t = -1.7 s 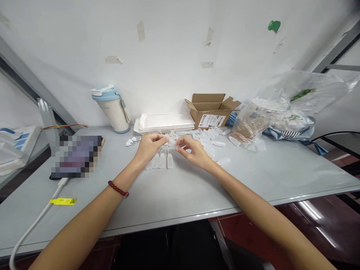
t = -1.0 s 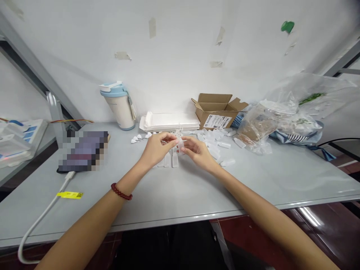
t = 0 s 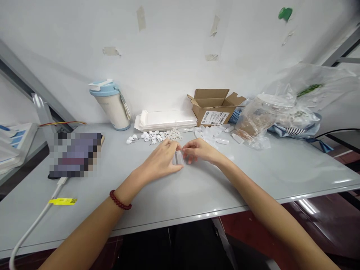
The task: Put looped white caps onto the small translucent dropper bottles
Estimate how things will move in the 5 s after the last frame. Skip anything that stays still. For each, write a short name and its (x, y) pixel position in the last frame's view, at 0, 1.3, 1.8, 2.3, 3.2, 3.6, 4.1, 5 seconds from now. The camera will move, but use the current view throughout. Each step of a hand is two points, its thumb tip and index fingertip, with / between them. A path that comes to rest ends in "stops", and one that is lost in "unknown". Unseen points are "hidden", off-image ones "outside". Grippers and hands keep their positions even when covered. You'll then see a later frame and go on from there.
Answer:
small translucent dropper bottle: (228, 159) (228, 159) (228, 158) (194, 140) (181, 143) (182, 142) (185, 142) (183, 154)
looped white cap: hidden hidden hidden (176, 137) (179, 136) (182, 137) (184, 139) (182, 148)
left hand: (181, 164)/(181, 152) (174, 168)/(175, 154) (166, 141)/(167, 143) (167, 141)/(177, 144) (167, 147)/(184, 134) (170, 149)/(185, 136) (175, 148)/(187, 142) (185, 160)/(186, 152)
right hand: (183, 152)/(183, 155) (176, 155)/(176, 154) (231, 164)/(223, 157) (194, 143)/(194, 140) (181, 146)/(182, 143) (184, 145)/(182, 135) (183, 142)/(183, 137) (183, 150)/(183, 152)

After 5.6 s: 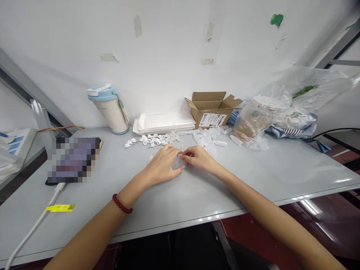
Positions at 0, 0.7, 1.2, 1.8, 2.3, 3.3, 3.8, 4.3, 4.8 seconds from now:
small translucent dropper bottle: hidden hidden hidden hidden hidden hidden (206, 146) (208, 145) (192, 141)
left hand: (181, 167)/(184, 157) (184, 168)/(184, 155) (156, 142)/(164, 142) (176, 161)/(171, 148) (182, 175)/(171, 154) (166, 144)/(170, 142) (161, 141)/(168, 133) (160, 141)/(166, 128) (166, 142)/(171, 128)
right hand: (181, 156)/(181, 161) (180, 158)/(181, 160) (203, 142)/(201, 144) (200, 153)/(200, 151) (185, 170)/(192, 162) (204, 148)/(208, 147) (209, 151)/(208, 148) (210, 148)/(210, 148) (191, 142)/(190, 140)

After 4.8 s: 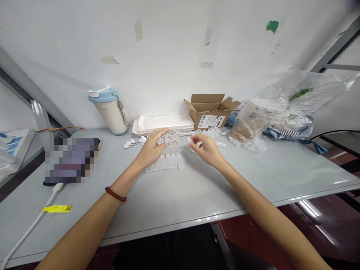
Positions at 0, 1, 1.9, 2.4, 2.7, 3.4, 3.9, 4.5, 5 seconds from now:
small translucent dropper bottle: (191, 142) (181, 140) (180, 140) (178, 141) (180, 141) (182, 142) (181, 145) (179, 145) (184, 152)
looped white cap: (166, 140) (173, 144) (173, 141) (171, 140) (174, 141) (178, 142) (178, 144) (175, 144) (183, 146)
left hand: (165, 143)/(171, 129) (174, 148)/(179, 137) (171, 146)/(177, 136) (169, 145)/(174, 135) (172, 149)/(180, 139) (176, 151)/(182, 141) (181, 147)/(182, 147) (178, 146)/(178, 141) (186, 158)/(188, 145)
right hand: (190, 142)/(190, 141) (186, 143)/(181, 137) (185, 145)/(179, 134) (183, 147)/(177, 137) (184, 145)/(178, 140) (184, 145)/(181, 142) (181, 148)/(180, 144) (180, 150)/(177, 143) (183, 149)/(184, 148)

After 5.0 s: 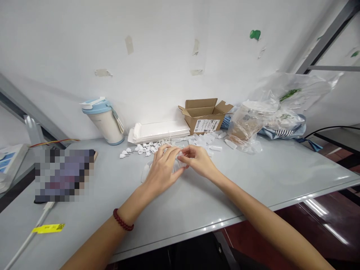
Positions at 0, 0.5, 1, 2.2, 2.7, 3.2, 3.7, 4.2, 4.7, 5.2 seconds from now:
small translucent dropper bottle: (181, 158) (182, 165) stops
small translucent dropper bottle: hidden hidden hidden (195, 152) (194, 152) (181, 149) (182, 149) (184, 149) (182, 148) (182, 152)
looped white cap: hidden hidden hidden hidden (154, 145) (170, 145) (173, 146) (176, 147) (180, 146) (177, 152)
left hand: (183, 165)/(184, 151) (183, 170)/(181, 157) (182, 174)/(181, 157) (154, 154)/(165, 147) (152, 150)/(159, 134) (163, 156)/(175, 143) (171, 160)/(179, 146) (173, 160)/(181, 147) (176, 163)/(183, 147) (175, 153)/(178, 151)
right hand: (178, 156)/(180, 155) (187, 163)/(185, 167) (185, 164)/(184, 167) (200, 147)/(189, 147) (199, 153)/(191, 152) (180, 154)/(180, 150) (182, 152)/(190, 149) (181, 149)/(185, 146) (180, 150)/(178, 145) (178, 154)/(179, 149)

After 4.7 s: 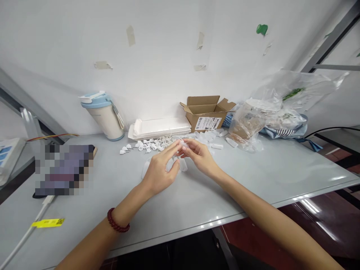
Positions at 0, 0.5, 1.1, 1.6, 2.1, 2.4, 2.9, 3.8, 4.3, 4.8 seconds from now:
small translucent dropper bottle: (184, 146) (184, 149) (179, 150) (183, 150) (189, 160) (189, 161) stops
looped white cap: (181, 143) (178, 149) (174, 147) (181, 145) (186, 153) stops
left hand: (178, 161)/(185, 145) (177, 151)/(179, 148) (176, 149)/(177, 144) (182, 158)/(184, 146) (189, 167)/(190, 154) (190, 169)/(189, 157) (188, 169)/(188, 157) (189, 170)/(189, 156) (154, 148)/(162, 149) (167, 149)/(170, 148)
right hand: (182, 148)/(180, 143) (179, 152)/(181, 146) (177, 154)/(177, 148) (180, 149)/(183, 146) (192, 156)/(190, 159) (193, 158)/(189, 161) (192, 158)/(189, 161) (192, 158)/(189, 160) (204, 144)/(203, 144) (209, 154)/(207, 148)

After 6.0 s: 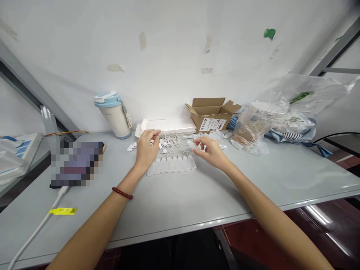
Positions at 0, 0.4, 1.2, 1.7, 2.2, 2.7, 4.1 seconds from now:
small translucent dropper bottle: (193, 146) (187, 148) (184, 152) (183, 153) (183, 152) (186, 153) (197, 161)
looped white cap: (158, 137) (175, 142) (177, 149) (174, 152) (180, 151) (183, 151) (195, 154)
left hand: (159, 137)/(162, 133) (173, 142)/(173, 139) (176, 147)/(178, 145) (179, 148)/(179, 147) (183, 148)/(183, 150) (186, 151)/(184, 152) (160, 158)/(158, 149)
right hand: (194, 149)/(193, 145) (189, 152)/(186, 147) (186, 157)/(183, 152) (184, 158)/(183, 154) (185, 157)/(183, 153) (184, 156)/(182, 154) (196, 157)/(200, 163)

